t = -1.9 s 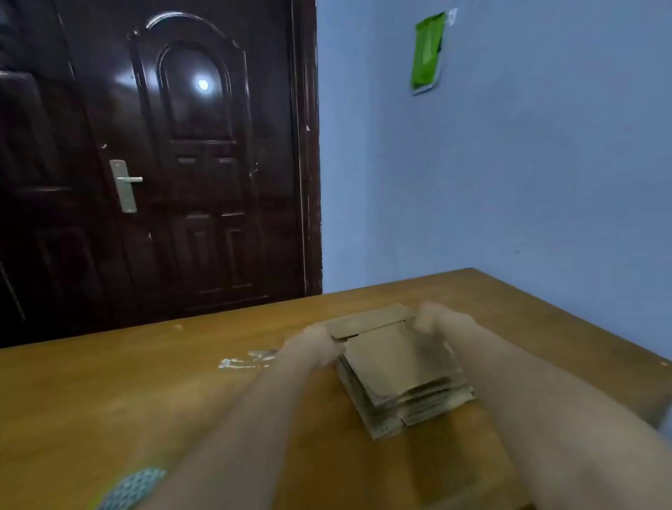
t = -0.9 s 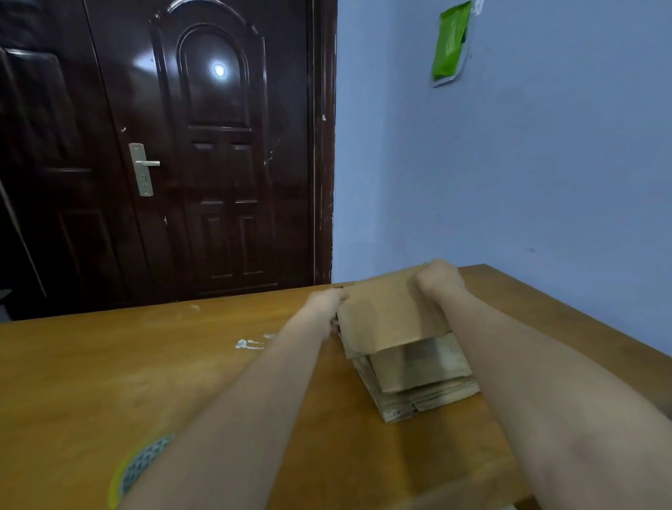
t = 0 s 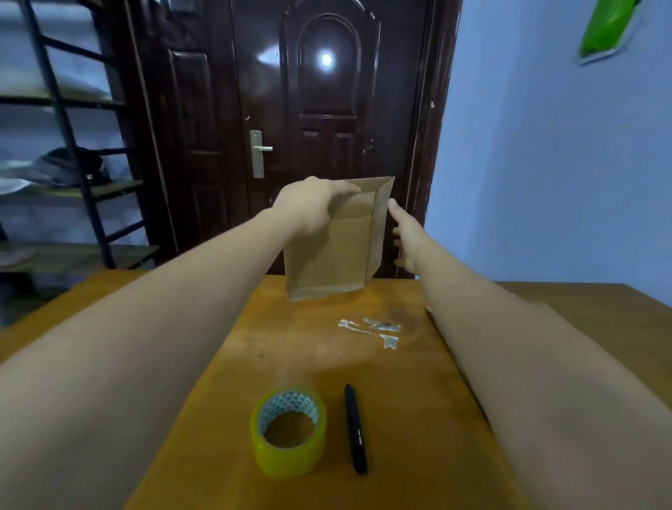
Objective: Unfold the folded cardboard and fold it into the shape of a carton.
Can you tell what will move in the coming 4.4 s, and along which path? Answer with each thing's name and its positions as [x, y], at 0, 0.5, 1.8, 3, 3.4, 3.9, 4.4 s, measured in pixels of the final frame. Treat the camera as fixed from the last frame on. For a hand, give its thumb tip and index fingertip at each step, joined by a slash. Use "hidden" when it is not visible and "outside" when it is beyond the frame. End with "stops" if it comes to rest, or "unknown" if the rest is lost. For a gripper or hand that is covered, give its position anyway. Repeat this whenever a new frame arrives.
small brown cardboard carton: [334, 242] [316, 293] [317, 292] [321, 295] stops
left hand: [318, 203]/[361, 176] [308, 262]/[326, 246] [305, 258]/[308, 246] [303, 263]/[305, 251] [295, 253]/[308, 259] [302, 260]/[305, 262] [301, 259]/[294, 236]
right hand: [387, 199]/[399, 217] [344, 239]/[364, 237] [352, 272]/[360, 236] [346, 264]/[344, 266] [341, 256]/[343, 266] [357, 236]/[366, 238] [345, 253]/[347, 256]

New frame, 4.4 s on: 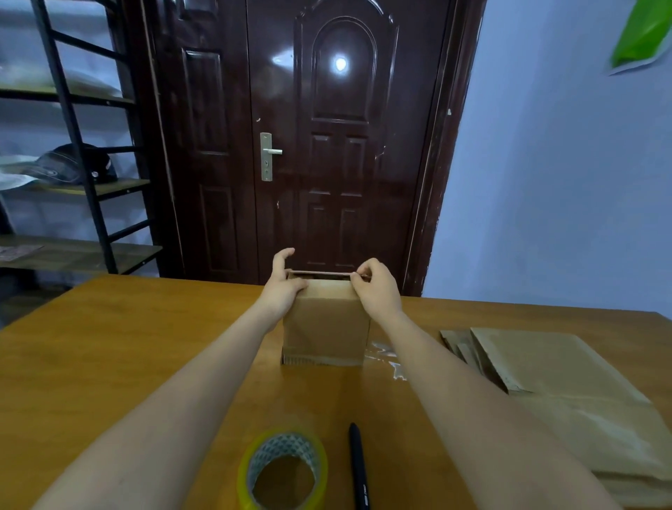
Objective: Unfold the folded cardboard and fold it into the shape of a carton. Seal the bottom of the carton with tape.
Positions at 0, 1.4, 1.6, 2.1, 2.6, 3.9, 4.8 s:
small brown cardboard carton: [326, 321] [341, 386] stops
yellowish roll of clear tape: [282, 475] [282, 475] [282, 475] [282, 475] [282, 475] [273, 460] [356, 429]
black pen-shaped cutter: [358, 469] [358, 469] [366, 472] [375, 446] [372, 435] [395, 421] [400, 377]
left hand: [306, 277]/[299, 250] [324, 410]/[315, 409] [342, 462]/[327, 437] [342, 490]/[334, 480] [335, 458]/[368, 441] [353, 456]/[364, 450] [337, 357]/[346, 356]
right hand: [355, 271]/[357, 274] [345, 430]/[368, 445] [343, 449]/[366, 452] [355, 416]/[369, 429] [357, 402]/[368, 417] [380, 383]/[391, 391] [380, 354]/[388, 370]

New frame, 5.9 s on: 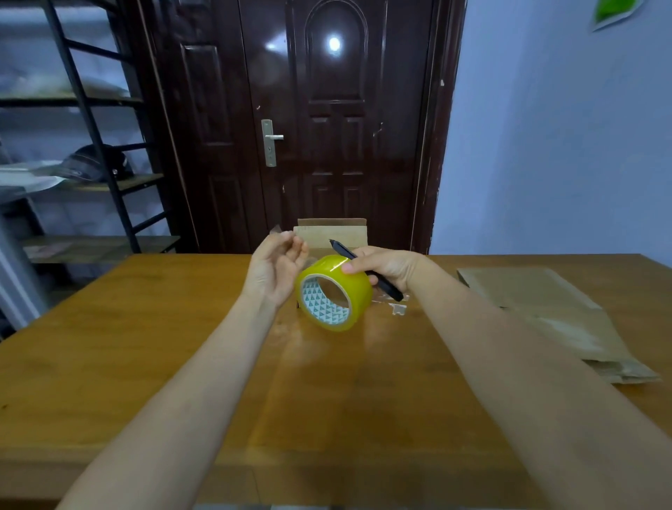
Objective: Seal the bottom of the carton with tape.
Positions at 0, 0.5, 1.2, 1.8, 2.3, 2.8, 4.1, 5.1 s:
yellowish roll of clear tape: [334, 293] [346, 290] [338, 261] [358, 243] [353, 225] [364, 211] [417, 213] [428, 209]
black pen-shaped cutter: [368, 270] [375, 266] [379, 262] [396, 250] [390, 219] [395, 197] [409, 186] [425, 174]
left hand: [296, 231]/[290, 236] [287, 250]/[287, 250] [283, 236]/[290, 234] [290, 213]/[297, 217] [282, 213]/[278, 219] [303, 219]/[285, 212] [265, 205]/[275, 200] [285, 202]/[289, 199]
right hand: [335, 275]/[345, 276] [338, 272]/[360, 271] [365, 227]/[350, 249] [379, 214]/[367, 238] [353, 190]/[364, 210] [357, 178]/[379, 192] [394, 197]/[416, 198] [409, 183]/[435, 190]

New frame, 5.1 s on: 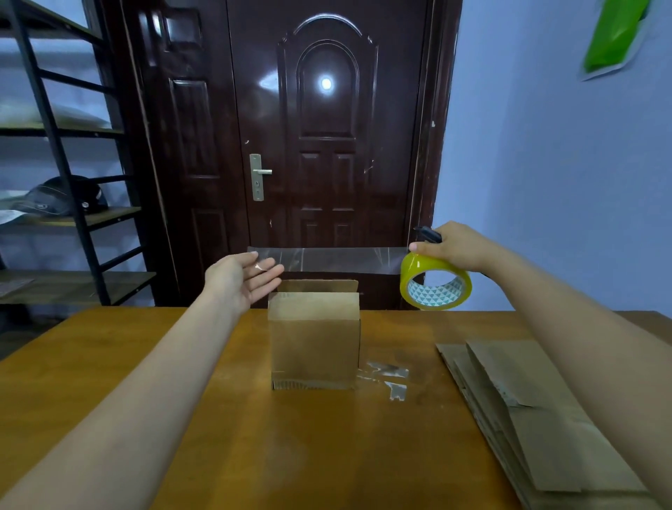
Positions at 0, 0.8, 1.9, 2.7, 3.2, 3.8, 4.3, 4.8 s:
yellowish roll of clear tape: [435, 281] [429, 287] [415, 290] [399, 316] [389, 331] [387, 334] [382, 339] [382, 340]
black pen-shaped cutter: [428, 236] [427, 247] [412, 247] [397, 277] [385, 292] [383, 296] stops
left hand: [259, 264]/[264, 260] [274, 272]/[273, 273] [259, 281]/[262, 281] [252, 282]/[261, 286] [250, 286]/[261, 291] [250, 294]/[256, 292] [260, 317]/[268, 318] [266, 330]/[275, 336]
right hand: [409, 244]/[441, 255] [407, 254]/[435, 264] [390, 255]/[419, 266] [376, 284]/[402, 295] [366, 301]/[389, 309] [365, 303]/[387, 312] [364, 306]/[384, 319] [362, 305]/[380, 318]

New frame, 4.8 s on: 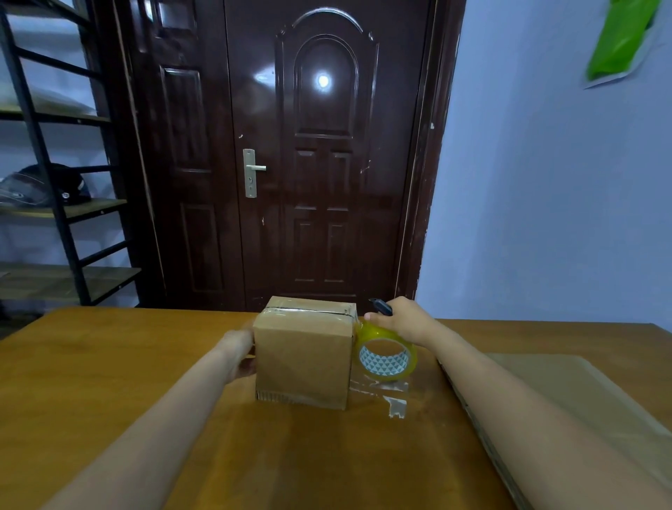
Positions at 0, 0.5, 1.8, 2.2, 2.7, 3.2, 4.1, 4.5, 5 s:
small brown cardboard carton: [304, 353] [306, 354] [303, 359] [303, 360] [298, 365] stops
yellowish roll of clear tape: [384, 353] [386, 351] [383, 351] [385, 352] [378, 364] [377, 368] [375, 370] [374, 369] [368, 373]
black pen-shaped cutter: [383, 307] [383, 307] [413, 342] [408, 332] [404, 304] [390, 352] [391, 354] [381, 315] [364, 323]
left hand: [257, 339]/[267, 345] [293, 275]/[289, 265] [358, 351]/[363, 316] [357, 351]/[360, 317] [356, 355]/[355, 317] [353, 353]/[355, 311] stops
right hand: [362, 314]/[381, 328] [361, 315]/[385, 326] [377, 315]/[383, 334] [365, 313]/[389, 329] [384, 301]/[398, 320] [365, 327]/[368, 341] [369, 343]/[370, 350] [355, 340]/[369, 320] [349, 336]/[361, 330]

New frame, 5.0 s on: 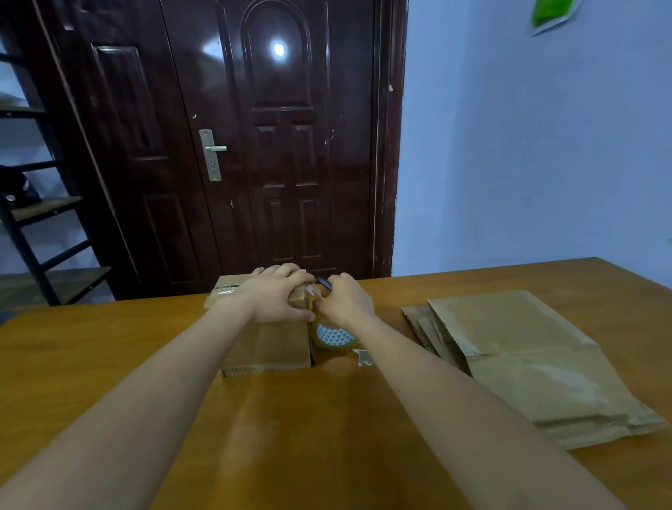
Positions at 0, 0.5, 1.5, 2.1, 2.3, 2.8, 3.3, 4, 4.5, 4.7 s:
yellowish roll of clear tape: [335, 330] [340, 325] [311, 407] [308, 434] [310, 424] stops
black pen-shaped cutter: [327, 285] [340, 287] [253, 379] [237, 413] [237, 407] [277, 280] [305, 290] [298, 309] [342, 293] [324, 299]
left hand: [316, 313]/[316, 274] [316, 313]/[317, 275] [302, 283]/[288, 245] [271, 286]/[255, 271] [272, 286]/[256, 274] [253, 276]/[235, 260] [238, 269]/[215, 271] [233, 279]/[231, 283] [195, 277]/[194, 300] [207, 277]/[207, 303]
right hand: [313, 298]/[324, 292] [332, 292]/[336, 300] [257, 419]/[265, 413] [239, 446]/[254, 435] [233, 438]/[255, 426] [258, 301]/[262, 309] [285, 278]/[287, 274] [270, 274]/[298, 275] [317, 266]/[325, 273] [300, 269]/[317, 281]

